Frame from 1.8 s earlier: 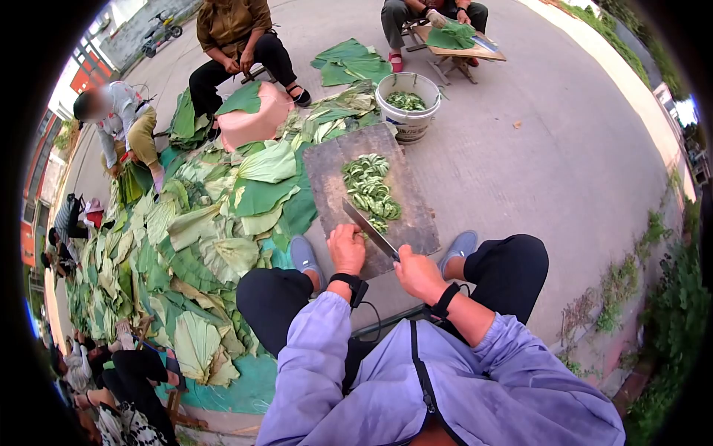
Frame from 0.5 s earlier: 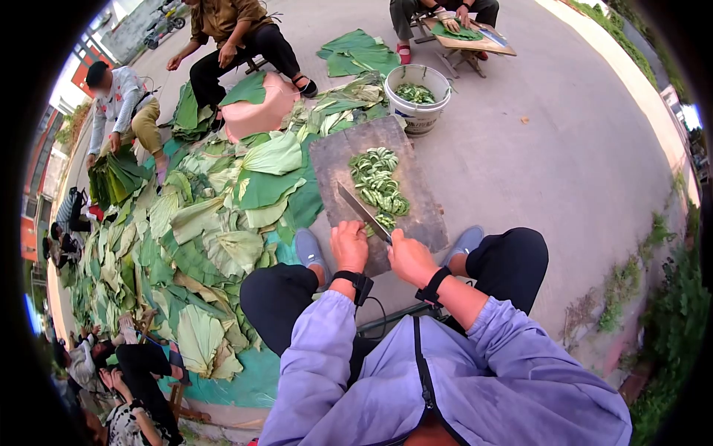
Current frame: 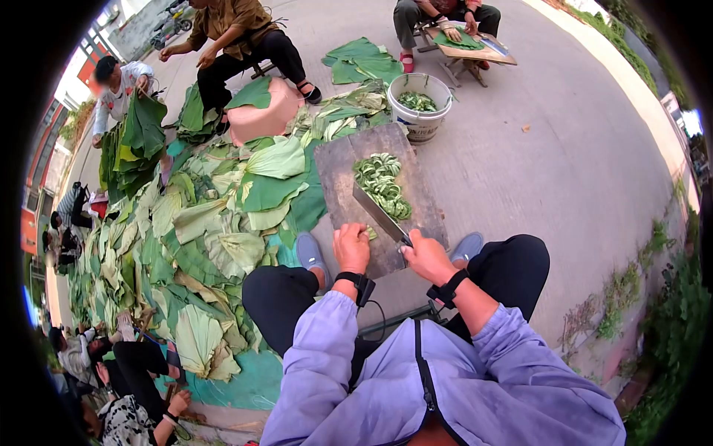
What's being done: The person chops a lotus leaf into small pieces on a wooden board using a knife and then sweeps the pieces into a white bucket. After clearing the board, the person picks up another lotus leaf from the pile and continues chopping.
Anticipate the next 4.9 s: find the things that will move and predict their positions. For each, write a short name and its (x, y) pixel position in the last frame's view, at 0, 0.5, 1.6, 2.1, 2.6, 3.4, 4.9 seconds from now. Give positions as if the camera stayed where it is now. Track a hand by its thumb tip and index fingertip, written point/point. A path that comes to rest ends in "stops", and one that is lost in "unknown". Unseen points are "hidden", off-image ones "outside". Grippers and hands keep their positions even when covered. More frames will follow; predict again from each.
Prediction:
kitchen knife: (383, 219) (381, 232) (371, 224) (368, 224) (366, 222) (367, 217) (383, 238)
right hand: (405, 246)/(414, 239) (402, 262)/(413, 256) (395, 256)/(404, 250) (393, 253)/(402, 246) (392, 252)/(400, 245) (392, 247)/(401, 240) (408, 267)/(417, 260)

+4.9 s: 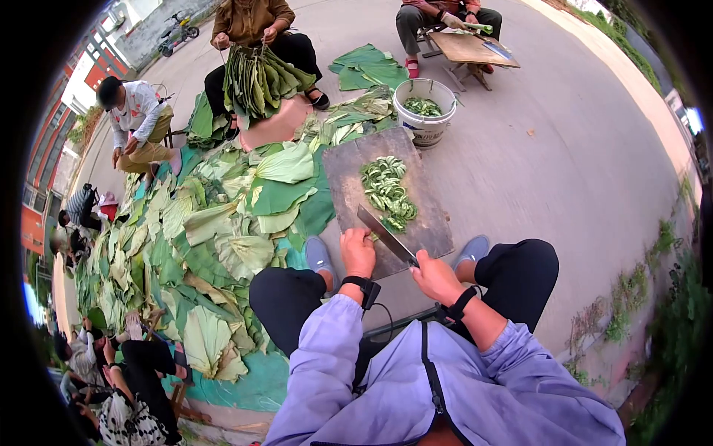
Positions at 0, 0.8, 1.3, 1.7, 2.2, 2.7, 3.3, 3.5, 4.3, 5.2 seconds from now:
kitchen knife: (389, 239) (389, 241) (382, 236) (379, 236) (372, 228) (390, 228) (393, 235) (394, 239) (386, 233) (378, 227)
right hand: (413, 266)/(422, 260) (415, 269)/(424, 264) (411, 263)/(418, 260) (410, 262)/(414, 259) (395, 255)/(403, 250) (413, 256)/(422, 251) (416, 264)/(426, 258) (418, 266)/(428, 261) (411, 261)/(419, 259) (406, 255)/(410, 251)

